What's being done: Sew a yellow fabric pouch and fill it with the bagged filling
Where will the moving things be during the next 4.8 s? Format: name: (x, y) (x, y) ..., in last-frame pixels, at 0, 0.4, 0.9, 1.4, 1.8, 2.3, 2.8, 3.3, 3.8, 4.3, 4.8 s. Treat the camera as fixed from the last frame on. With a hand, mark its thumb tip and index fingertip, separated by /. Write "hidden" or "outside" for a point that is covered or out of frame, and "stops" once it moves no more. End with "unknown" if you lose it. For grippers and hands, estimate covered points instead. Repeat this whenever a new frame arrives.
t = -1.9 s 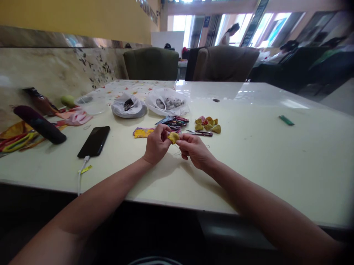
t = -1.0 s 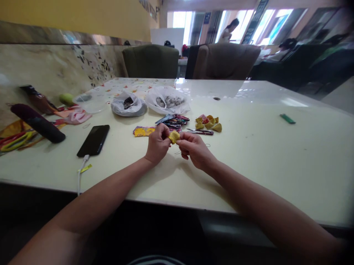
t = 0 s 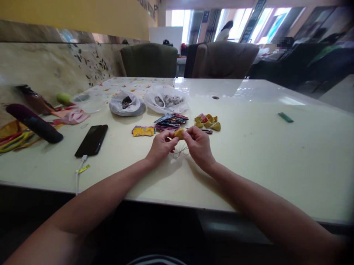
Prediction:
left hand: (181, 138)/(177, 140) (178, 136)/(176, 134) (174, 136)/(171, 134) (177, 137)/(172, 132) (176, 134)/(175, 135) (174, 129)/(171, 131) (173, 131)/(173, 135) (173, 130)/(172, 135) (173, 129)/(171, 136) (173, 130)/(169, 137) (179, 134)/(180, 134)
right hand: (182, 131)/(187, 139) (182, 130)/(188, 138) (179, 133)/(184, 139) (184, 129)/(189, 135) (185, 129)/(189, 136) (183, 132)/(184, 137) (180, 135)/(181, 138) (183, 134)/(179, 137) (182, 134)/(177, 137) (182, 134)/(177, 136) (183, 129)/(185, 133)

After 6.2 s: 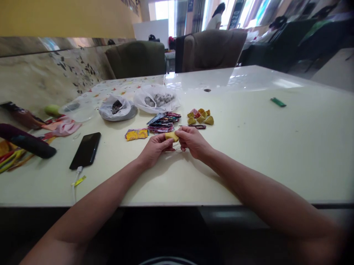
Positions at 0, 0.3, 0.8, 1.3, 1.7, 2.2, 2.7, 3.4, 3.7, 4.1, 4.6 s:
yellow fabric pouch: (171, 137) (172, 137) (170, 138) (173, 138) (165, 131) (164, 131) (165, 133) stops
left hand: (176, 139)/(175, 138) (176, 140)/(175, 140) (177, 142)/(176, 142) (175, 142)/(175, 144) (169, 133)/(166, 137) (166, 132)/(164, 136) (167, 133)/(165, 137) (166, 134)/(163, 138) (166, 134)/(162, 138) (167, 136)/(164, 138) (167, 136)/(166, 138)
right hand: (174, 132)/(180, 136) (174, 133)/(180, 136) (171, 134)/(178, 137) (170, 133)/(180, 138) (174, 126)/(177, 132) (172, 134)/(171, 138) (174, 133)/(171, 138) (174, 132)/(173, 136) (173, 133)/(172, 139) stops

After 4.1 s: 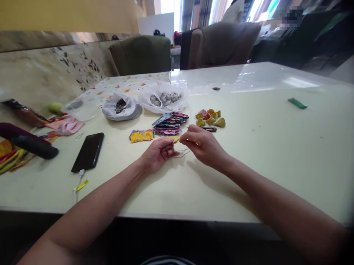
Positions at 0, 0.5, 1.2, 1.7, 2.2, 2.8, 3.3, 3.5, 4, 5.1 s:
left hand: (176, 140)/(172, 143) (176, 140)/(174, 143) (175, 140)/(175, 145) (172, 139)/(174, 141) (174, 138)/(175, 142) (178, 142)/(171, 138) (177, 138)/(171, 138) stops
right hand: (183, 139)/(181, 146) (180, 142)/(180, 145) (183, 138)/(183, 144) (186, 133)/(185, 138) (181, 141)/(182, 142) stops

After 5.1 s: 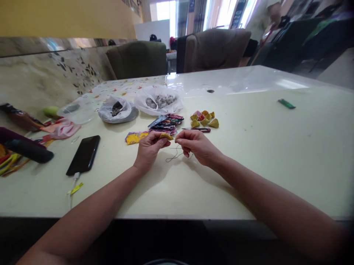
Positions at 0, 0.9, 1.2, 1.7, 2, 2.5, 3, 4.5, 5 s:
right hand: (176, 141)/(178, 142) (178, 138)/(179, 142) (179, 138)/(180, 143) (177, 137)/(179, 139) (178, 137)/(180, 140) (177, 137)/(179, 141) (177, 139)/(179, 142) (175, 140)/(179, 140) (181, 134)/(181, 139)

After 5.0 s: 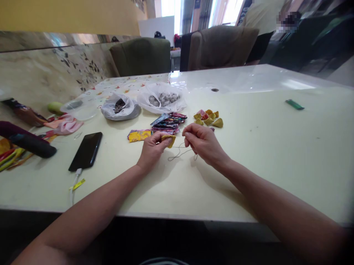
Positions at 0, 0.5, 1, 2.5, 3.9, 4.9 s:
right hand: (184, 133)/(185, 137) (178, 139)/(182, 143) (183, 134)/(183, 140) stops

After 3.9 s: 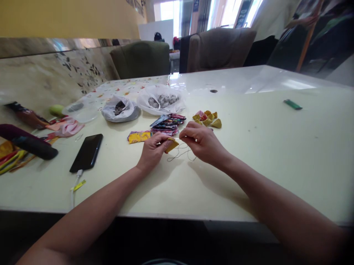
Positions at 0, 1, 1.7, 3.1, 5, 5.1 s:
yellow fabric pouch: (172, 145) (172, 144) (172, 144) (172, 143) (175, 138) (176, 138)
needle with dark thread: (180, 152) (180, 153) (180, 152) (176, 155) (169, 154) (169, 154)
left hand: (173, 140)/(174, 141) (173, 141)/(172, 141) (173, 141)/(172, 142) (173, 139)/(171, 140) (80, 136)/(76, 133) unknown
right hand: (183, 137)/(182, 143) (180, 137)/(181, 143) (181, 137)/(181, 143) (174, 139)/(178, 142) (178, 136)/(184, 141) (177, 137)/(185, 141)

